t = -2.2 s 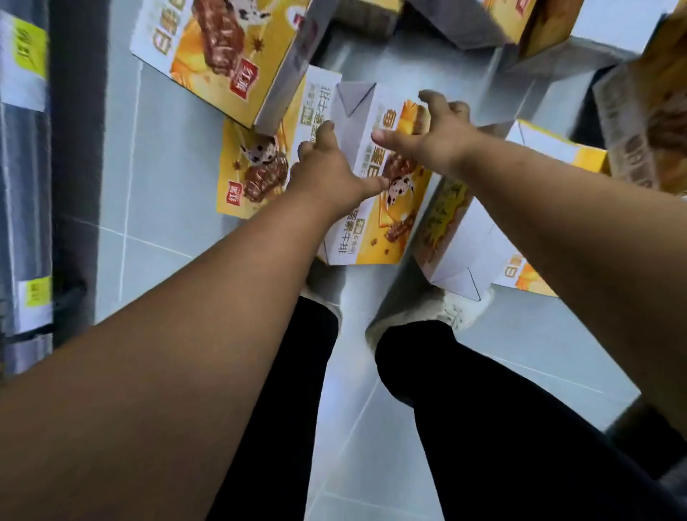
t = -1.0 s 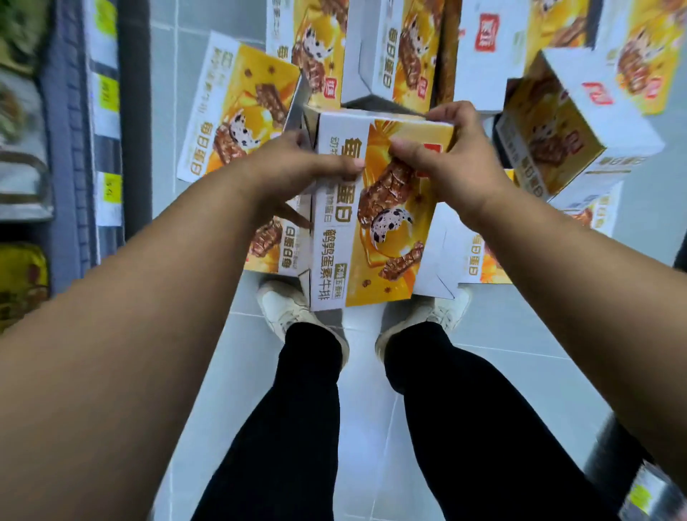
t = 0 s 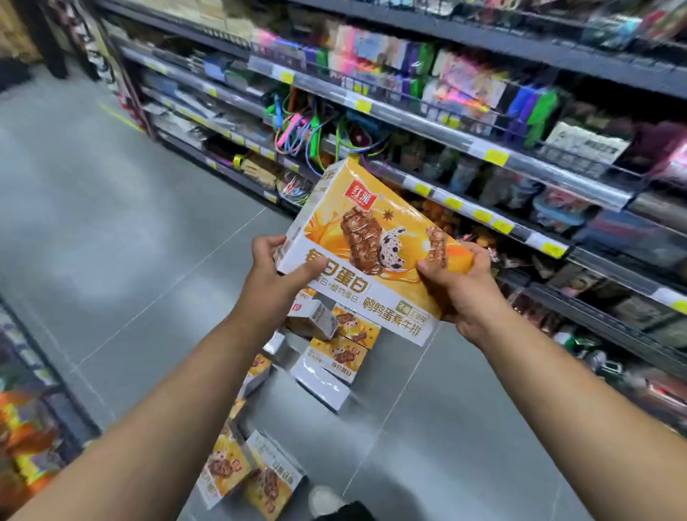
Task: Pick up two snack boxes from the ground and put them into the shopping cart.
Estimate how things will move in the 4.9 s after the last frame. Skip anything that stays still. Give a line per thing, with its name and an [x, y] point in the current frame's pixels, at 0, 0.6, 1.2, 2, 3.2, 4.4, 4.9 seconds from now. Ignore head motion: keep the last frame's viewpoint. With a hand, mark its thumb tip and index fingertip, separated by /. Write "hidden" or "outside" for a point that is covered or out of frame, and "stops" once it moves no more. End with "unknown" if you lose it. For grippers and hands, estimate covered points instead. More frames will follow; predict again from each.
yellow and white snack box: [374, 249] outside hidden hidden outside hidden hidden
left hand: [324, 258]/[292, 241] outside unknown

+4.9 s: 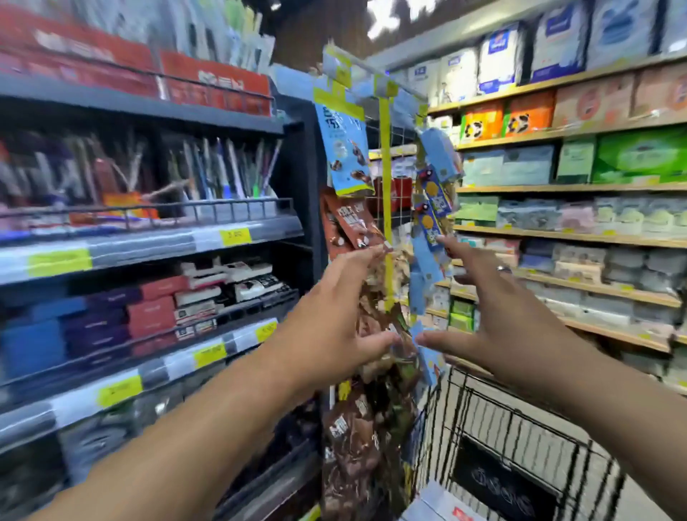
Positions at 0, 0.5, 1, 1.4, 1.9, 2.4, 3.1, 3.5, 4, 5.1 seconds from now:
left hand: [396, 335]/[379, 240] outside unknown
right hand: [405, 345]/[425, 229] outside unknown

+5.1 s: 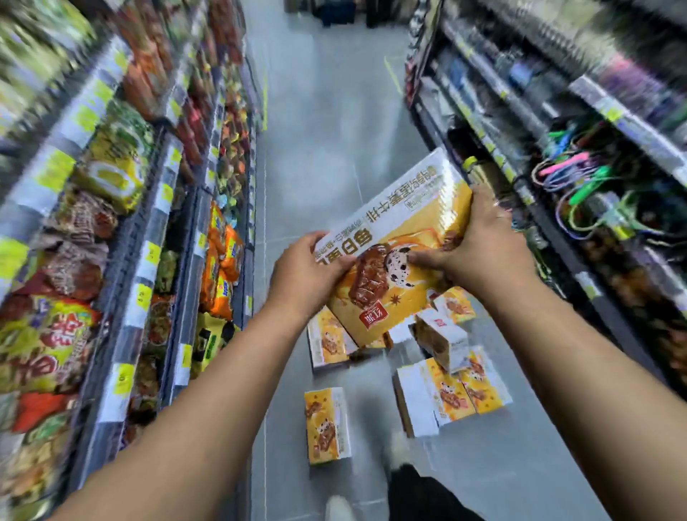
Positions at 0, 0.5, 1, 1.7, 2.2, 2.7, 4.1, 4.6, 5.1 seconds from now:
yellow and white snack box: [392, 249] outside hidden hidden hidden hidden hidden hidden hidden
left hand: [355, 254]/[338, 238] outside unknown

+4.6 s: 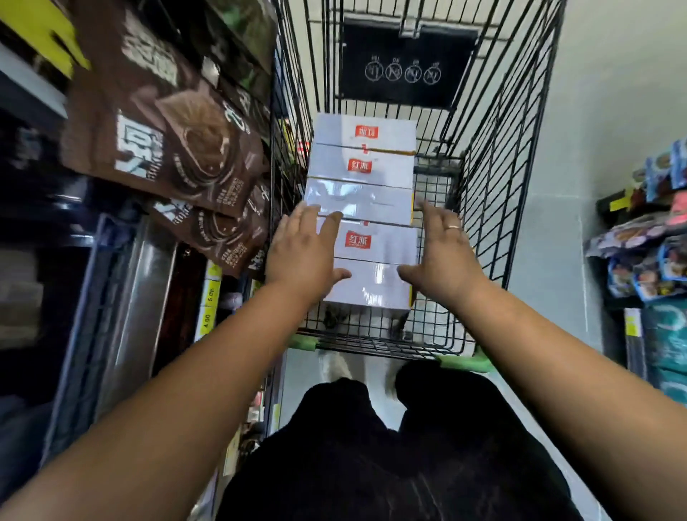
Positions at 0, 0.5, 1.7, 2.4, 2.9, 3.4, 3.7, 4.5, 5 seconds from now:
left hand: [350, 269]/[335, 210] [488, 215]/outside unknown
right hand: [398, 269]/[424, 202] [546, 229]/outside unknown

